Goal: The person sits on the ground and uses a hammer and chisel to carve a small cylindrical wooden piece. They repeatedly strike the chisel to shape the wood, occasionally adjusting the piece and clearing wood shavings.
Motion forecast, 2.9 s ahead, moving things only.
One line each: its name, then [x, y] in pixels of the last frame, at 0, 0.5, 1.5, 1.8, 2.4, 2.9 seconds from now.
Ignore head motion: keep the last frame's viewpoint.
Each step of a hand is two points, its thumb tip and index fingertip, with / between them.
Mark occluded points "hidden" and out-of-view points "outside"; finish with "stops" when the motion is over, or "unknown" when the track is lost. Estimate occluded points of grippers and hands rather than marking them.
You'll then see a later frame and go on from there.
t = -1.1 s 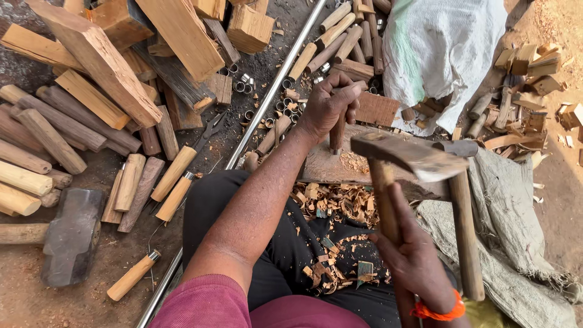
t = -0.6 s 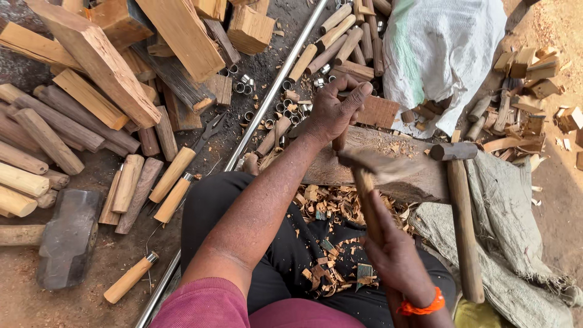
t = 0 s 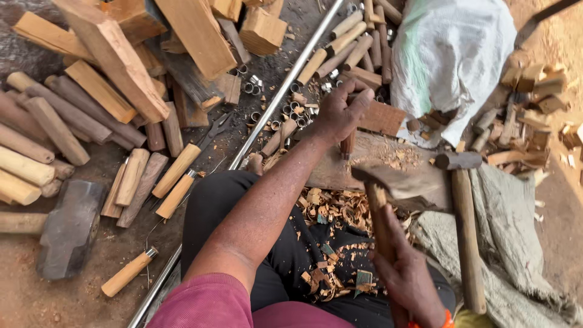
wooden-handled hatchet with metal head: [381, 211] [370, 212] [370, 211] [361, 212] [371, 216] [367, 221]
small dark cylindrical wooden piece: [349, 133] [344, 127] [338, 131] [330, 131] [336, 141] [326, 165]
left hand: [369, 94]/[366, 99] [357, 87]/[349, 90] [352, 86]/[352, 105] [348, 83]/[344, 101] [349, 114]/[328, 110] [323, 186]/[310, 168]
right hand: [369, 252]/[388, 199] [362, 259]/[377, 210] [368, 250]/[383, 198] [355, 248]/[369, 198] [365, 244]/[374, 205] [393, 249]/[409, 221]

